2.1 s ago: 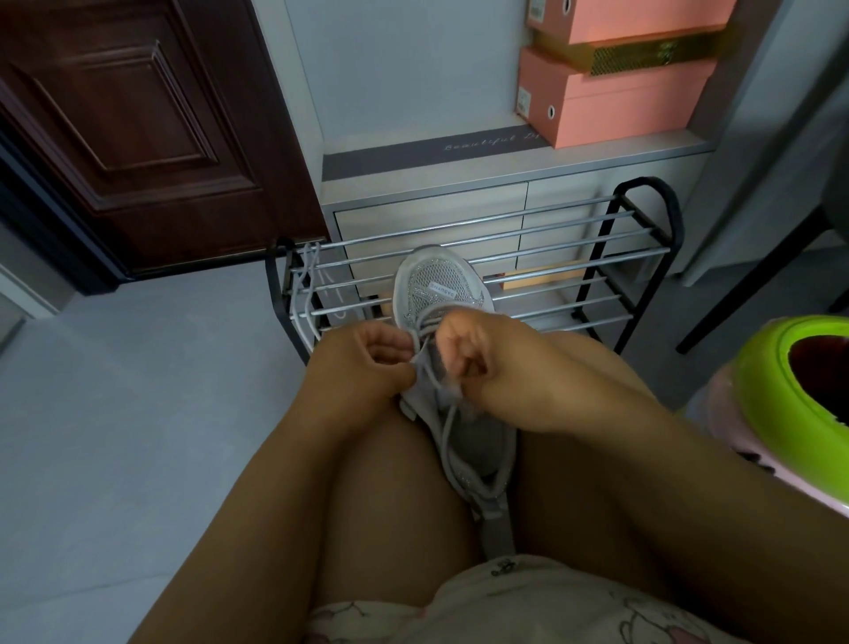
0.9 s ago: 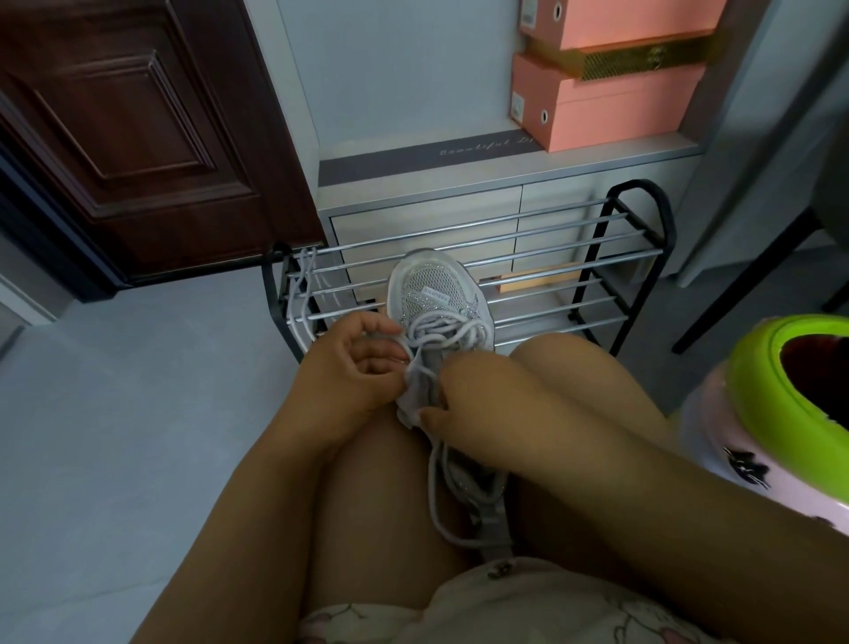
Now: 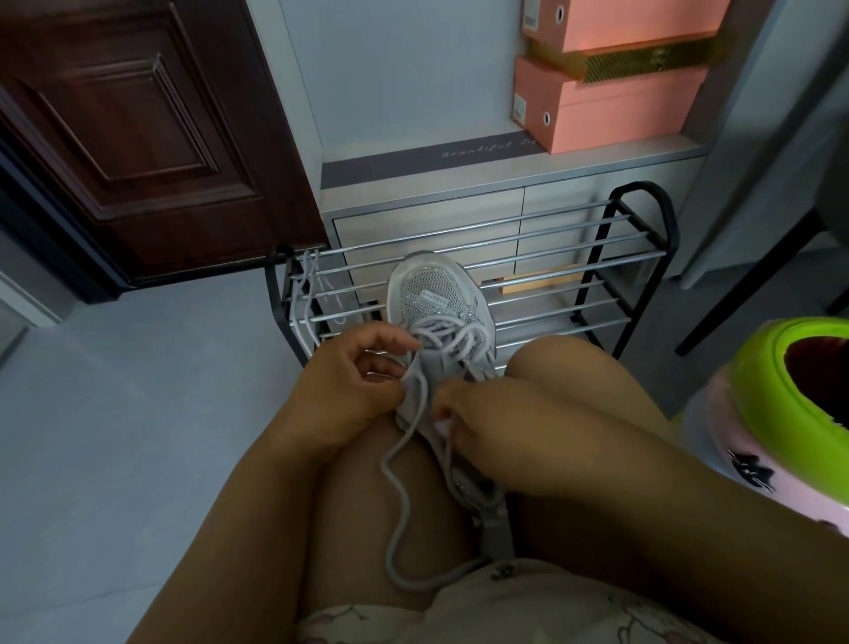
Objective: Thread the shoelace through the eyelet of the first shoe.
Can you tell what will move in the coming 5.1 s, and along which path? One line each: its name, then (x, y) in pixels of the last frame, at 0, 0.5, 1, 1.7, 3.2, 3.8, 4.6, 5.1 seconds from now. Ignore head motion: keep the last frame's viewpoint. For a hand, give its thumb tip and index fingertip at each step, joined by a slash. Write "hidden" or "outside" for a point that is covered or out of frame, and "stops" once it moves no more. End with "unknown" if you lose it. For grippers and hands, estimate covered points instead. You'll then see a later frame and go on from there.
grey mesh sneaker: (448, 372) (456, 401) (456, 401) (433, 385) (437, 357) (445, 391) (451, 389) (453, 398)
light grey shoelace: (431, 352) (437, 372) (420, 347) (420, 345) (424, 339) (432, 353) (438, 359) (446, 374)
left hand: (396, 388)/(419, 346) (419, 349)/(435, 345) (384, 346)/(406, 361) (414, 366)/(416, 364) (420, 396)/(412, 365) (422, 392)/(398, 319) (404, 396)/(413, 340) (412, 387)/(423, 369)
right hand: (427, 421)/(422, 414) (440, 337)/(415, 338) (447, 308)/(452, 276) (429, 400)/(428, 357) (431, 392)/(429, 380) (465, 463)/(453, 471) (446, 429)/(462, 441) (441, 370)/(430, 358)

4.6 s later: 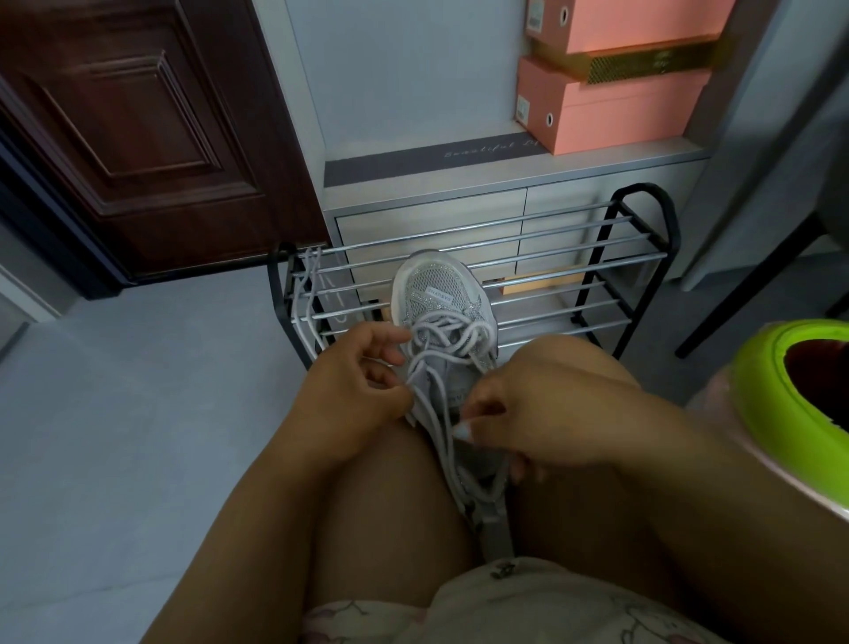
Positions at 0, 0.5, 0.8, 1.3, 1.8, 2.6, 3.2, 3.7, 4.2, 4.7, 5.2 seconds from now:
grey mesh sneaker: (454, 385) (455, 394) (470, 393) (470, 393) (467, 353) (467, 357) (473, 382) (476, 354) (473, 382) (469, 352) (466, 386)
light grey shoelace: (440, 356) (449, 370) (472, 343) (477, 333) (470, 332) (467, 334) (471, 348) (466, 334) (479, 361) (478, 349) (463, 366)
left hand: (406, 393)/(416, 337) (414, 384)/(426, 365) (482, 373)/(486, 377) (450, 263)/(474, 278) (498, 380)/(501, 398) (476, 370)/(480, 383) (463, 375)/(438, 409) (497, 368)/(494, 397) (479, 426)/(463, 459) (495, 377)/(495, 394) (450, 384)/(460, 397)
right hand: (448, 425)/(464, 438) (444, 366)/(433, 353) (490, 303)/(464, 285) (483, 382)/(484, 391) (502, 354)/(500, 347) (493, 372)/(482, 355) (495, 398)/(492, 351) (496, 406)/(485, 354) (505, 397)/(496, 352) (507, 398)/(496, 357) (514, 395)/(498, 355)

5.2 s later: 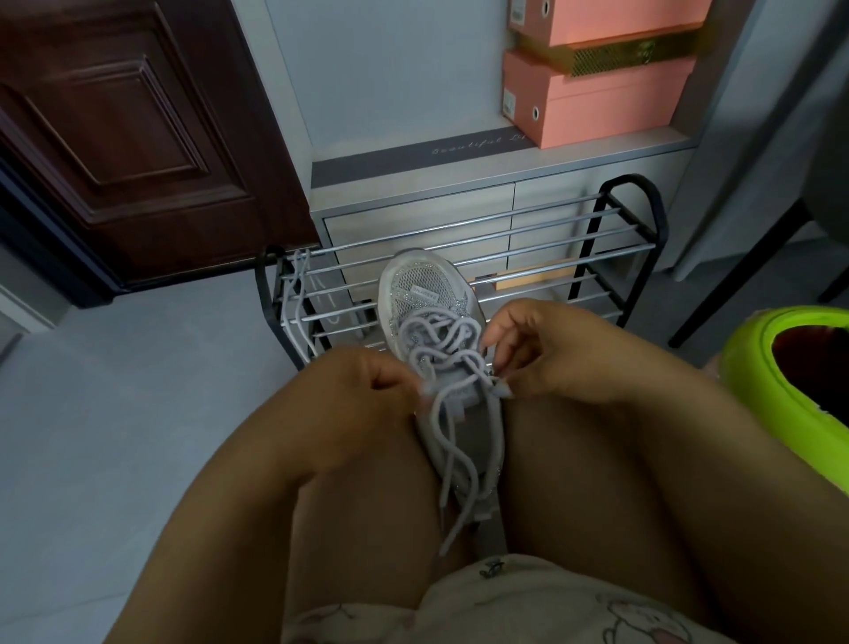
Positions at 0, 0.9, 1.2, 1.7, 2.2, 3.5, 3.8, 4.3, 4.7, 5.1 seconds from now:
light grey shoelace: (446, 365) (441, 352) (443, 359) (439, 359) (436, 361) (431, 353) (432, 362) (436, 359) (445, 358) (448, 351)
left hand: (433, 384)/(443, 396) (407, 371)/(394, 368) (424, 344)/(419, 340) (410, 316)/(401, 370) (398, 332)/(394, 361) (362, 309)/(375, 326) (409, 320)/(401, 345) (437, 364)/(414, 365) (425, 366)/(409, 357) (439, 357)/(424, 351)
right hand: (500, 392)/(483, 353) (486, 347)/(493, 342) (448, 340)/(459, 344) (443, 336)/(452, 325) (442, 340)/(451, 340) (446, 312)/(458, 308) (438, 347)/(438, 341) (452, 355)/(451, 356) (452, 338)/(471, 327) (450, 334)/(467, 331)

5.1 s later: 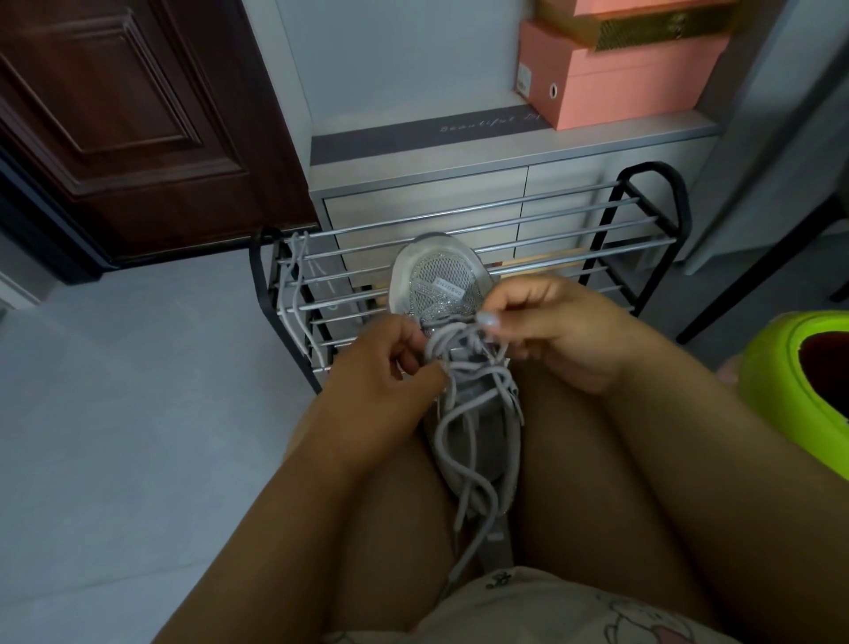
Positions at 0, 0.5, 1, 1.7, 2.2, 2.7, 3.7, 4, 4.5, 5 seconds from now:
left hand: (453, 365)/(435, 355) (433, 370)/(416, 352) (418, 368)/(405, 347) (417, 375)/(408, 370) (428, 324)/(430, 352) (459, 344)/(440, 365) (444, 316)/(424, 372) (426, 306)/(425, 357) (433, 332)/(430, 365) (420, 330)/(423, 363)
right hand: (466, 339)/(486, 337) (502, 308)/(497, 315) (532, 265)/(545, 292) (491, 347)/(506, 365) (465, 314)/(488, 332) (468, 316)/(474, 296) (466, 335)/(463, 311) (461, 333)/(467, 313) (458, 329)/(467, 327) (471, 355)/(486, 357)

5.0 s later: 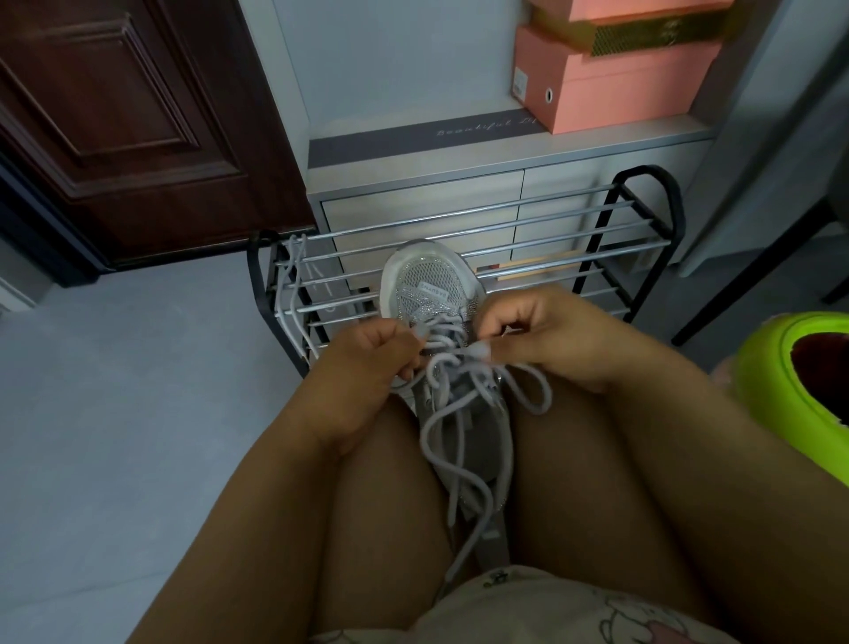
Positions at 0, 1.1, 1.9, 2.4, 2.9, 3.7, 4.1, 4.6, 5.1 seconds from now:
grey mesh sneaker: (454, 385) (455, 386) (455, 389) (450, 396) (450, 391) (451, 391) (457, 390) (456, 388) (468, 398)
light grey shoelace: (454, 365) (454, 362) (455, 362) (433, 373) (460, 364) (457, 373) (464, 372) (433, 363) (468, 384)
left hand: (418, 332)/(420, 364) (414, 380)/(407, 362) (413, 382)/(417, 349) (418, 382)/(414, 363) (407, 380)/(406, 361) (414, 386)/(424, 375) (447, 357)/(434, 377) (351, 331)/(350, 356) (479, 364)/(458, 371)
right hand: (468, 356)/(483, 358) (495, 388)/(476, 347) (486, 361)/(485, 347) (445, 376)/(448, 362) (523, 382)/(527, 378) (492, 422)/(492, 417) (465, 335)/(481, 358) (486, 361)/(503, 354) (480, 373)/(494, 364)

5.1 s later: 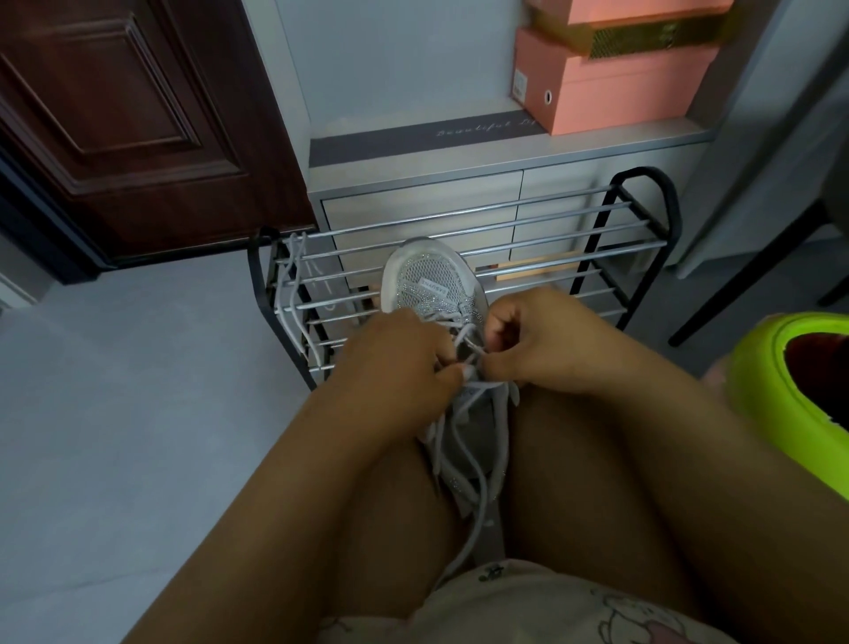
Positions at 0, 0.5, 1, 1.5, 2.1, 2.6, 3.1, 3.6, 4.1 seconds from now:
light grey shoelace: (464, 378) (438, 367) (463, 371) (467, 372) (446, 366) stops
left hand: (475, 359)/(455, 365) (396, 337)/(399, 364) (476, 364)/(435, 390) (485, 372)/(454, 392) (431, 350)/(437, 366) (442, 378)/(426, 360) (395, 374)/(421, 337) (418, 376)/(432, 363) (422, 384)/(431, 354)
right hand: (476, 367)/(490, 358) (486, 356)/(500, 350) (474, 363)/(483, 339) (487, 357)/(481, 329) (504, 348)/(490, 330) (488, 364)/(475, 337) (506, 353)/(475, 334) (488, 371)/(474, 336) (504, 337)/(494, 325)

